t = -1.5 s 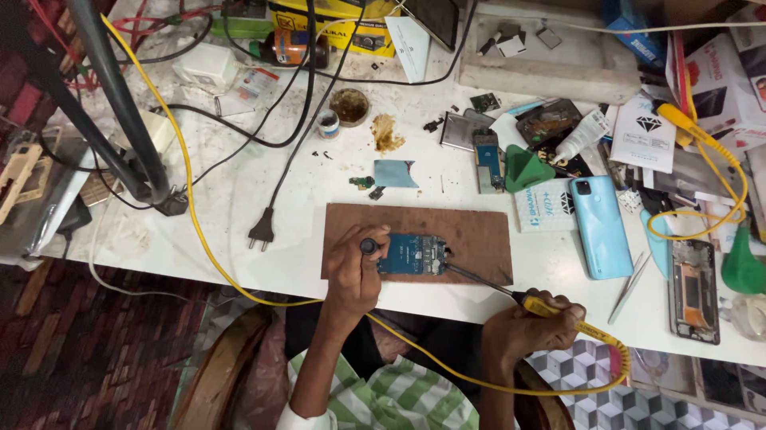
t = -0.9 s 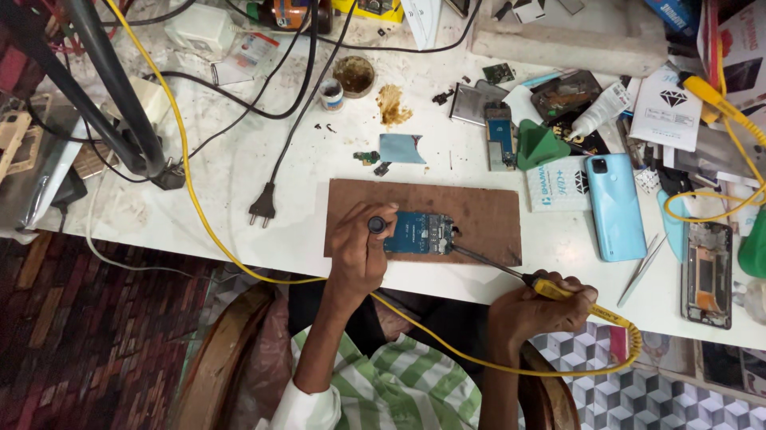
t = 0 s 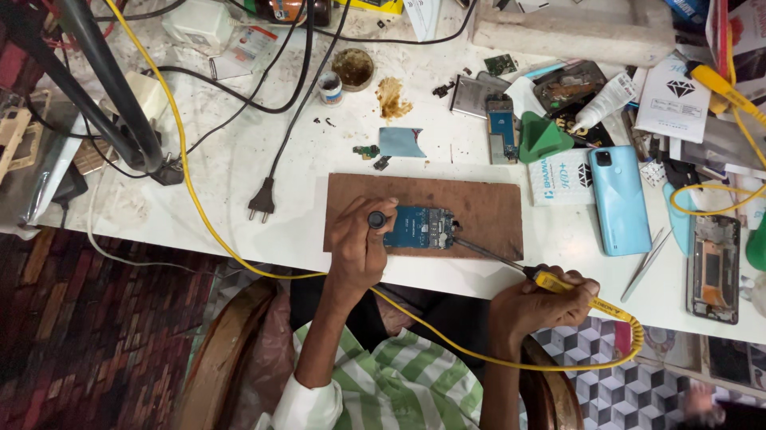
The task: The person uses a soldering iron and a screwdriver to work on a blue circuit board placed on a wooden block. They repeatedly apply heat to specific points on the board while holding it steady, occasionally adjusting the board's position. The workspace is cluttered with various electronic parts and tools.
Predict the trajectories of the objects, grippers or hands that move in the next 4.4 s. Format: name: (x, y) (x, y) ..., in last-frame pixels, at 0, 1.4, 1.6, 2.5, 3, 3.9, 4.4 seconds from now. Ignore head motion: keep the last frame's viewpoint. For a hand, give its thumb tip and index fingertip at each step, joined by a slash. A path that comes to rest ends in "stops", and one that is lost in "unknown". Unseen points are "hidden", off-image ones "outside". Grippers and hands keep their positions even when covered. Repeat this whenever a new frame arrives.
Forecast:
yellow soldering iron: (548, 281) (545, 280) (546, 280) (559, 286) (536, 301) (503, 303) (523, 296)
blue circuit board: (418, 227) (417, 227) (418, 226) (418, 215) stops
right hand: (598, 289)/(566, 283) (595, 287)/(564, 282) (597, 289)/(567, 284) (614, 299)/(588, 288) (591, 322)/(570, 305) (525, 317)/(514, 311) (578, 312)/(554, 307)

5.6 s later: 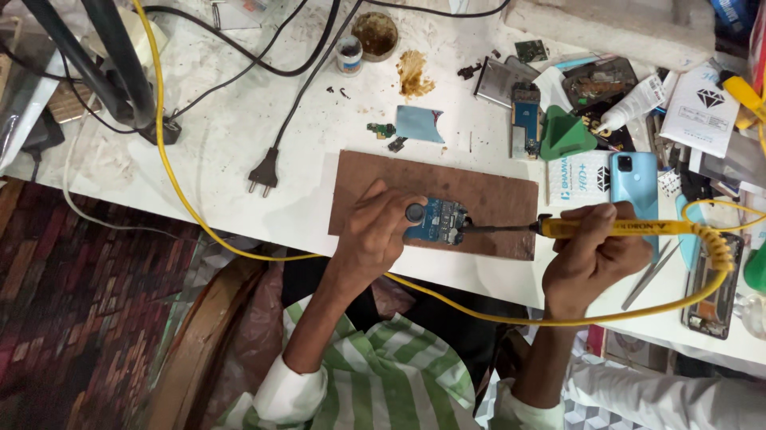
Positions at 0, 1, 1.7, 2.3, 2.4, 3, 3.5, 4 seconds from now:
yellow soldering iron: (558, 228) (584, 277) (540, 294) (514, 312) (505, 315) (560, 311) (514, 117) (496, 122)
black-handled screwdriver: (414, 214) (409, 205) (409, 211) (412, 216) (404, 213) (387, 201) (381, 191) (388, 195)
left hand: (414, 210)/(420, 197) (414, 205)/(414, 202) (414, 212)/(413, 206) (411, 216)/(414, 210) (405, 215)/(410, 213) (395, 208)/(396, 209) (385, 198)/(394, 195) (397, 200)/(397, 203)
right hand: (610, 202)/(570, 222) (625, 278)/(603, 277) (580, 301)/(568, 298) (532, 323)/(530, 315) (523, 329)/(523, 317) (590, 333)/(581, 312) (529, 124)/(523, 105) (507, 126)/(497, 110)

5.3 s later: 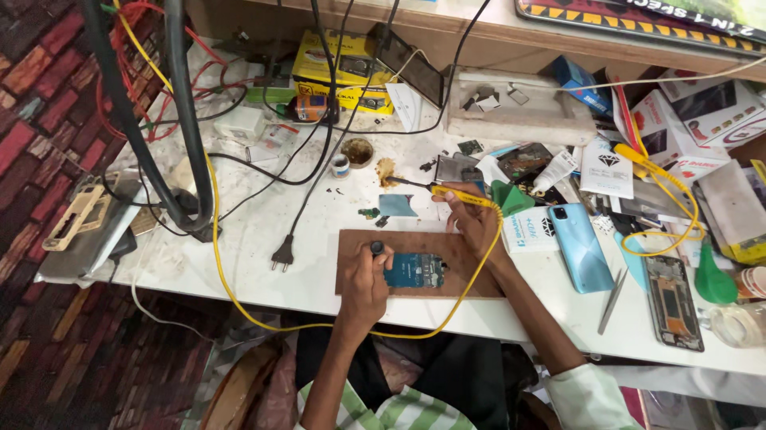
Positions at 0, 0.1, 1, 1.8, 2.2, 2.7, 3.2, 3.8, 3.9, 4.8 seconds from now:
yellow soldering iron: (443, 191) (447, 191) (542, 317) (521, 317) (519, 318) (496, 299) (485, 291) (482, 303) (482, 305) (484, 316)
black-handled screwdriver: (376, 248) (379, 248) (375, 253) (378, 256) (380, 255) (384, 257) stops
left hand: (381, 253)/(387, 253) (382, 253)/(388, 253) (379, 256)/(385, 257) (384, 257)/(386, 262) (385, 256)/(386, 262) (386, 257)/(388, 262) (386, 261)/(389, 265) (387, 265)/(387, 272) (387, 265)/(388, 271) (386, 261)/(390, 266)
right hand: (452, 197)/(445, 187) (451, 196)/(444, 187) (578, 323)/(550, 321) (554, 315)/(532, 319) (549, 316)/(531, 323) (514, 286)/(507, 306) (493, 286)/(495, 288) (484, 295)/(488, 322) (480, 296)/(483, 319) (484, 309)/(480, 315)

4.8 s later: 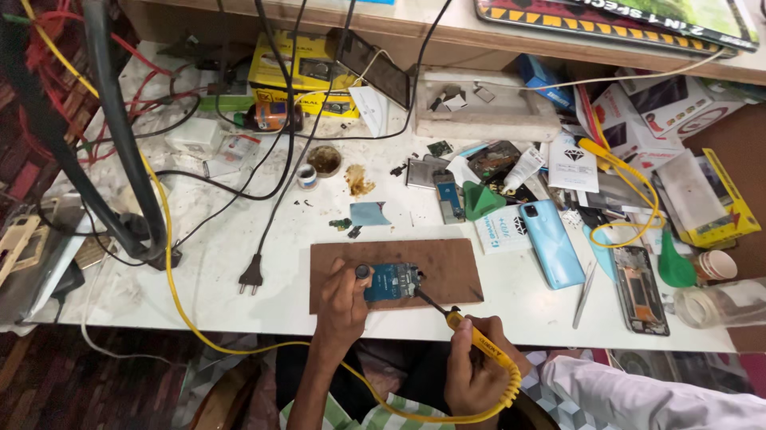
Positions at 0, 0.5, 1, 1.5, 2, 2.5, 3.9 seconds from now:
yellow soldering iron: (464, 326) (506, 305) (422, 204) (409, 209) (410, 208) (410, 203) (527, 313)
right hand: (464, 319)/(461, 325) (531, 310)/(516, 308) (427, 212)/(420, 196) (413, 218)/(404, 200) (413, 218)/(405, 201) (415, 214)/(407, 196) (561, 314)/(532, 311)

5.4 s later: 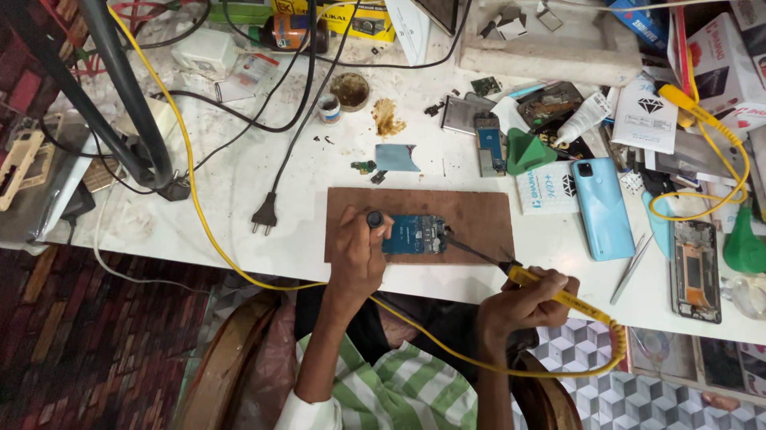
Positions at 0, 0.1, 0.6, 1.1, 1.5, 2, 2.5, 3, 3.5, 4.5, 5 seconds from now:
yellow soldering iron: (522, 276) (527, 268) (532, 242) (533, 260) (520, 271) (521, 276) (525, 267) (522, 272) (519, 282) (518, 260) (553, 293)
black-handled screwdriver: (375, 220) (377, 220) (378, 218) (374, 214) (372, 214) (372, 216) (376, 217) (378, 222) (375, 223) (356, 221) (352, 221)
left hand: (383, 221)/(384, 228) (384, 220)/(385, 228) (385, 219)/(383, 225) (383, 218)/(381, 223) (381, 217)/(379, 225) (381, 220)/(379, 225) (382, 219)/(380, 226) (384, 222)/(383, 226) (383, 223)/(381, 227) (367, 227)/(375, 229) (362, 226)/(371, 227)
right hand: (563, 276)/(531, 280) (566, 264)/(535, 269) (558, 228)/(542, 233) (547, 253)/(539, 263) (534, 254)/(531, 277) (535, 268)/(548, 267) (540, 256)/(558, 260) (536, 260)/(520, 277) (537, 272)/(521, 284) (536, 250)/(524, 269) (575, 298)/(553, 299)

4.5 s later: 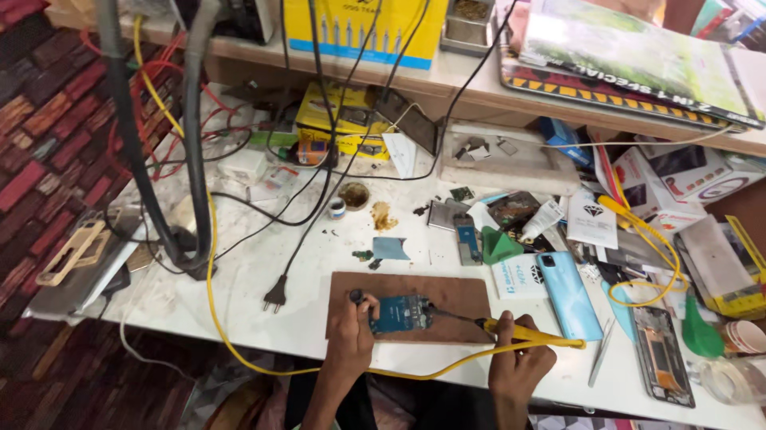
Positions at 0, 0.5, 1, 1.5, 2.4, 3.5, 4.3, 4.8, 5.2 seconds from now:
yellow soldering iron: (496, 326) (532, 358) (528, 359) (533, 358) (511, 348) (505, 360) (493, 345) (481, 348) (464, 349)
left hand: (366, 301)/(373, 304) (361, 300)/(369, 301) (362, 298)/(369, 302) (362, 296)/(370, 298) (364, 295)/(369, 301) (361, 296)/(369, 301) (360, 295)/(369, 297) (359, 293)/(367, 297) (360, 293)/(364, 282)
right hand: (509, 315)/(503, 334) (551, 362)/(533, 365) (547, 372)/(536, 355) (557, 356)/(540, 358) (532, 341)/(520, 351) (530, 359)/(518, 363) (512, 347)/(503, 346) (499, 350)/(495, 349) (476, 349)/(473, 354)

